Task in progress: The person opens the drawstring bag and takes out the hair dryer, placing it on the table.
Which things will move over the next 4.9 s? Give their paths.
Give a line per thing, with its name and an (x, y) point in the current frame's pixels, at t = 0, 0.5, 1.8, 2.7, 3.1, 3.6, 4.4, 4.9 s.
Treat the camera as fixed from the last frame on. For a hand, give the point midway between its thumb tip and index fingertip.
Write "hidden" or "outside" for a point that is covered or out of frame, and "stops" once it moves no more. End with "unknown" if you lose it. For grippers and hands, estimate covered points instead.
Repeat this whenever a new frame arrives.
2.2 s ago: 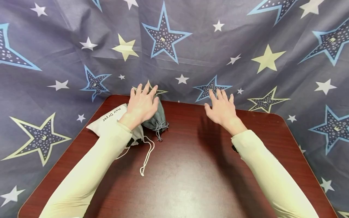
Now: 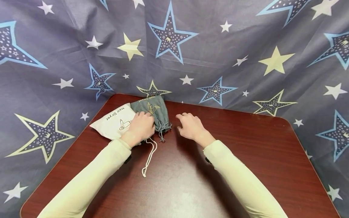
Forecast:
dark gray drawstring bag: (154, 111) (154, 111) (154, 110) (163, 112) (165, 113) stops
left hand: (148, 124) (150, 129) (156, 132) (167, 133) (167, 134) (165, 135) (161, 129) (151, 123)
right hand: (173, 121) (166, 126) (166, 128) (173, 132) (175, 134) (176, 134) (176, 135) (179, 132)

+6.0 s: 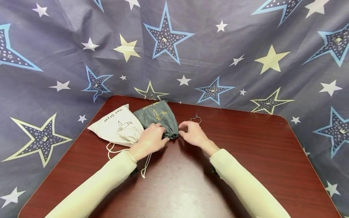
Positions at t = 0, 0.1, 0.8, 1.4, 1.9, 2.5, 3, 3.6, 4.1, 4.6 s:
dark gray drawstring bag: (159, 117) (159, 117) (159, 117) (163, 119) (166, 123) (166, 123) (168, 126) stops
left hand: (162, 137) (164, 137) (165, 137) (170, 140) (172, 146) (173, 145) (175, 148) stops
right hand: (175, 129) (174, 131) (174, 134) (179, 138) (182, 144) (182, 144) (184, 148) stops

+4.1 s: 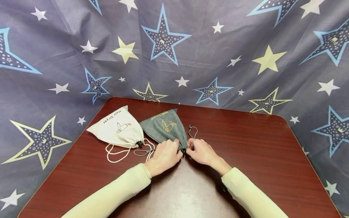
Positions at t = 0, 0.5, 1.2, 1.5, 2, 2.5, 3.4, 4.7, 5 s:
left hand: (174, 149) (173, 149) (171, 153) (173, 152) (173, 151) (172, 152) (170, 152) stops

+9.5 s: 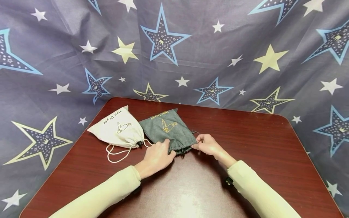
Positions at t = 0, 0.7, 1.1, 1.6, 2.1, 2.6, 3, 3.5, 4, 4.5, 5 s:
left hand: (166, 149) (162, 152) (159, 154) (162, 153) (158, 152) (156, 153) (154, 155) (156, 155) (159, 158) (165, 157) (171, 156)
right hand: (191, 145) (193, 143) (194, 143) (193, 143) (195, 142) (196, 142) (197, 142) (197, 140) (198, 138) (199, 136) (197, 143)

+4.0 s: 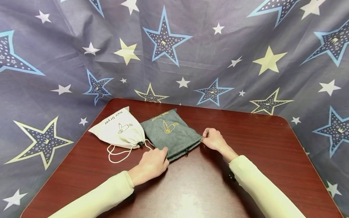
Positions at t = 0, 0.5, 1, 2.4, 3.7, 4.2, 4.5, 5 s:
left hand: (160, 158) (166, 157) (172, 156) (154, 116) stops
right hand: (198, 138) (200, 136) (198, 143) (187, 149) (190, 151) stops

